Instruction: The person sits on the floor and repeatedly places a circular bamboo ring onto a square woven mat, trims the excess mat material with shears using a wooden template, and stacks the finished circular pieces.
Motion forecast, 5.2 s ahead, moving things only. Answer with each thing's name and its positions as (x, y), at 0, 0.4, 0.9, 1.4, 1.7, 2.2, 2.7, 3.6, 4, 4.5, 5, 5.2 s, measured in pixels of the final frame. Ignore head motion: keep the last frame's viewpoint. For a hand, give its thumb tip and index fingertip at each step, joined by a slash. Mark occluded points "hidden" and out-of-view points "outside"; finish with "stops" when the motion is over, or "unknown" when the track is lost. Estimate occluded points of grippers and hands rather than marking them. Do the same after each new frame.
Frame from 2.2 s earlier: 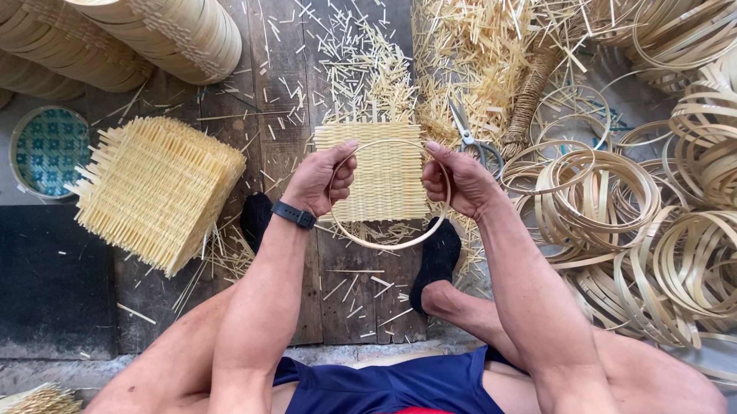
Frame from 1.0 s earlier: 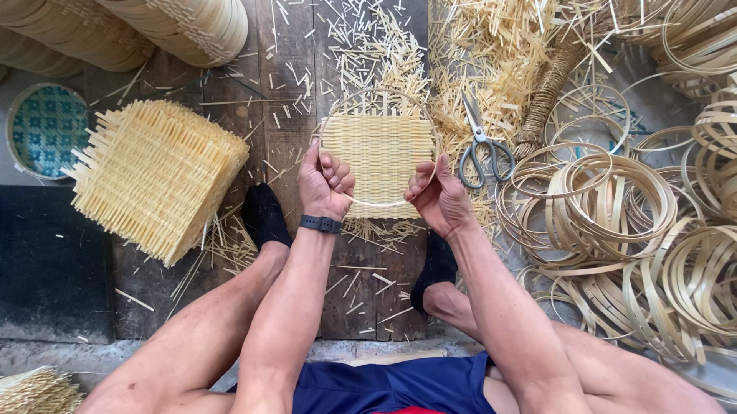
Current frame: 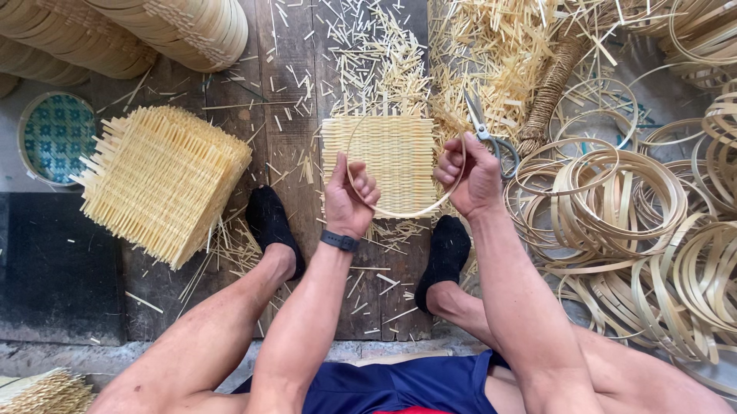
thin bamboo ring: (405, 158) (402, 192) (387, 188) (373, 161) (372, 165) (374, 162) (382, 168) (392, 169) (390, 171) stops
woven bamboo mat: (380, 166) (380, 166) (380, 166) (380, 166) (380, 166) (380, 166) (380, 166) (397, 164) (394, 166) (390, 164) (384, 171) (386, 173)
left hand: (334, 155)/(355, 168) (348, 152)/(348, 177) (336, 147)/(349, 157) (313, 150)/(322, 145) (331, 158)/(327, 145) (332, 160)/(327, 152) (342, 164)/(335, 158) (387, 122)/(390, 116) (388, 118)/(385, 119) (383, 123)/(381, 125) (383, 128)/(373, 130) (376, 124)/(361, 116)
right hand: (469, 131)/(452, 147) (449, 135)/(458, 165) (437, 146)/(420, 154) (417, 156)/(420, 146) (410, 163)/(416, 148) (415, 156)/(417, 150) (424, 161)/(425, 158) (385, 200)/(381, 215) (386, 205)/(387, 219) (421, 141)/(425, 146) (408, 127)/(421, 137) (377, 118)/(384, 125)

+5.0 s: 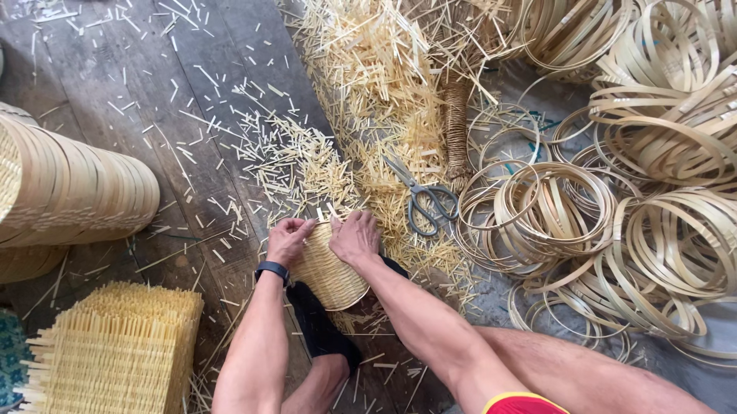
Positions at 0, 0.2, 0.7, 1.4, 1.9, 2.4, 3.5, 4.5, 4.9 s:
thin bamboo ring: (329, 265) (331, 263) (333, 275) (344, 267) (337, 261) (344, 287) (331, 285) (338, 285) (338, 290)
woven bamboo mat: (329, 265) (332, 268) (335, 273) (345, 262) (334, 244) (342, 279) (329, 280) (335, 282) (336, 286)
large metal shears: (417, 191) (417, 191) (417, 191) (417, 191) (417, 191) (413, 201) (393, 254) (375, 245) (375, 248)
round wooden template: hidden hidden hidden hidden (333, 267) (345, 287) (332, 285) (339, 286) (340, 290)
left hand: (313, 222)/(306, 225) (304, 223)/(288, 220) (292, 265)/(293, 265) (299, 249)/(299, 252) (332, 275)/(309, 264) (337, 309)/(322, 291) (359, 308)/(330, 266) (360, 310)/(335, 263) (345, 327)/(347, 271)
right hand: (334, 217)/(351, 217) (301, 223)/(312, 223) (286, 246)/(309, 243) (436, 169)/(445, 171) (456, 260)/(461, 254) (425, 231)/(429, 216) (409, 259)/(418, 251) (395, 255)/(403, 237) (399, 251)/(403, 238)

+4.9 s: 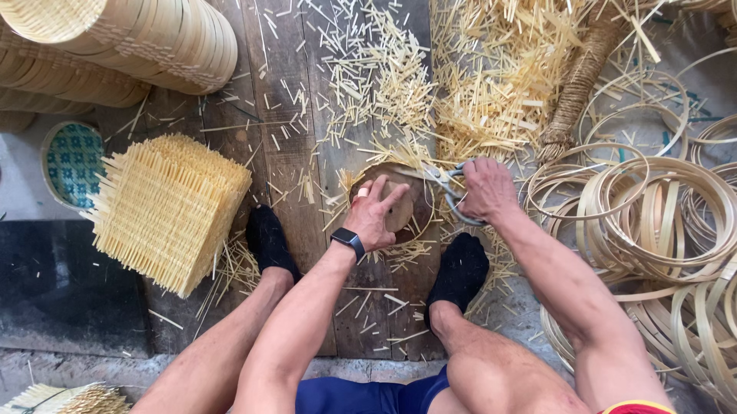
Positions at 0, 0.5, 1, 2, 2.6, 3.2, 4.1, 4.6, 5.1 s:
thin bamboo ring: (391, 204) (388, 207) (379, 204) (373, 207) (377, 211) (373, 211) (384, 213) (399, 210) (393, 211)
large metal shears: (442, 177) (447, 182) (449, 182) (443, 186) (440, 185) (440, 188) (500, 142) (491, 136) (491, 136)
round wooden template: (393, 205) (389, 207) (380, 204) (375, 207) (378, 212) (376, 213) (384, 215) (399, 213) (394, 213)
left hand: (386, 241)/(407, 189) (392, 234)/(388, 179) (394, 236)/(380, 181) (398, 227)/(357, 180) (392, 238)/(378, 182) (385, 246)/(385, 188) (376, 181)/(360, 164) (406, 169)/(401, 165) (359, 201)/(354, 196)
right hand: (467, 189)/(477, 178) (464, 188)/(477, 182) (469, 188)/(479, 185) (462, 196)/(468, 189) (454, 195)/(466, 179) (459, 202)/(472, 194) (473, 171)/(509, 166) (430, 201)/(434, 201) (431, 216)/(439, 210)

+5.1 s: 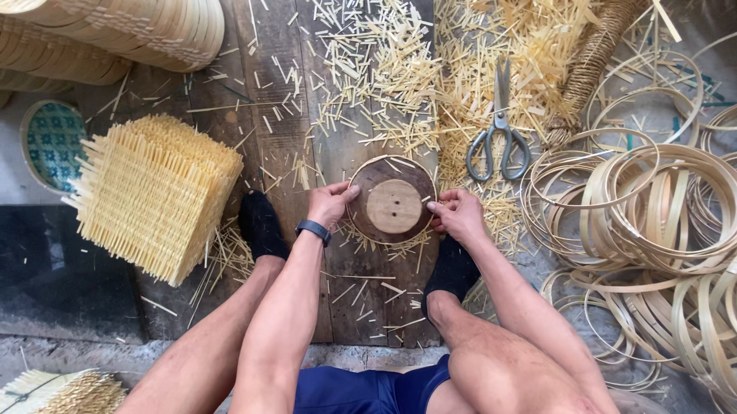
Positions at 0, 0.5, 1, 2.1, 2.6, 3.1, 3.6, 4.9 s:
thin bamboo ring: (391, 200) (392, 203) (391, 205) (377, 189) (350, 184) outside outside outside
woven bamboo mat: hidden hidden hidden (377, 189) (350, 184) outside outside outside
round wooden template: (393, 202) (392, 203) (391, 205) (425, 195) (448, 204) (393, 203) (409, 206) (408, 208)
left hand: (356, 190)/(351, 184) (359, 214)/(366, 214) (368, 228)/(372, 225) (337, 162)/(346, 164) (387, 212)/(386, 195) (51, 22)/(71, 10) outside (77, 44)/outside
right hand: (430, 206)/(440, 199) (431, 216)/(427, 214) (424, 222)/(423, 223) (435, 211)/(431, 170) (469, 218)/(456, 192) (445, 195)/(422, 201) (451, 204)/(437, 217) (448, 205)/(432, 214)

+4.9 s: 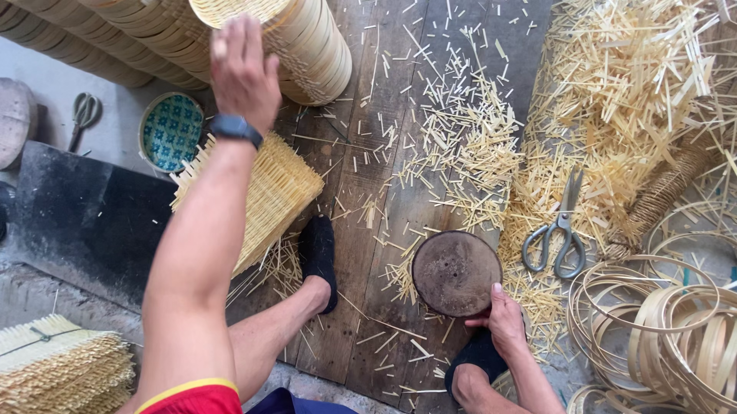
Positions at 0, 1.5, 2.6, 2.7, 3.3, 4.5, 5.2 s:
woven bamboo mat: hidden (443, 250) (457, 272) stops
thin bamboo ring: hidden hidden (572, 270) (559, 297) (504, 375) (471, 287) (451, 255)
left hand: (275, 59)/(258, 20) (405, 243)/(386, 220) (543, 288)/(557, 273) (525, 281)/(545, 276) (491, 243)/(474, 300) (431, 221)/(420, 243) (409, 234)/(406, 229)
right hand: (498, 283)/(475, 287) (484, 266)/(490, 257) (566, 333)/(576, 320) (566, 335)/(583, 322) (494, 312)/(494, 304) (552, 261)/(545, 302) (498, 261)/(505, 259)

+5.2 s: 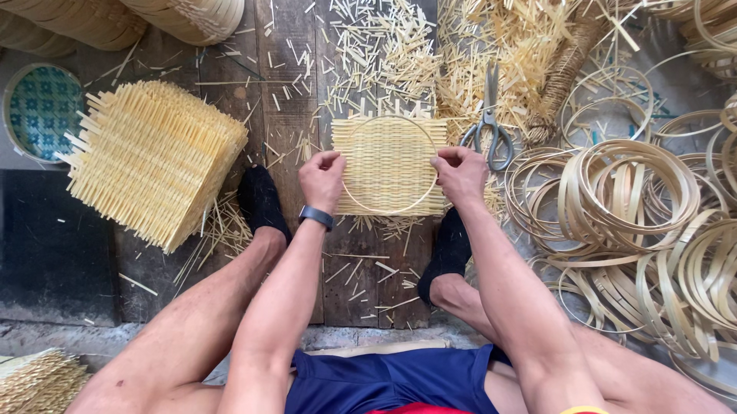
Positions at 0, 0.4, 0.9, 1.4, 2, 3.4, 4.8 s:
left hand: (343, 156)/(339, 152) (339, 158)/(336, 153) (339, 160)/(334, 166) (340, 161)/(336, 157) (346, 158)/(340, 154) (390, 118)/(391, 110) (388, 117)/(383, 125)
right hand: (434, 157)/(439, 154) (429, 160)/(433, 154) (424, 165)/(432, 167) (427, 165)/(433, 160) (432, 162)/(436, 159) (391, 206)/(391, 220) (418, 118)/(414, 145)

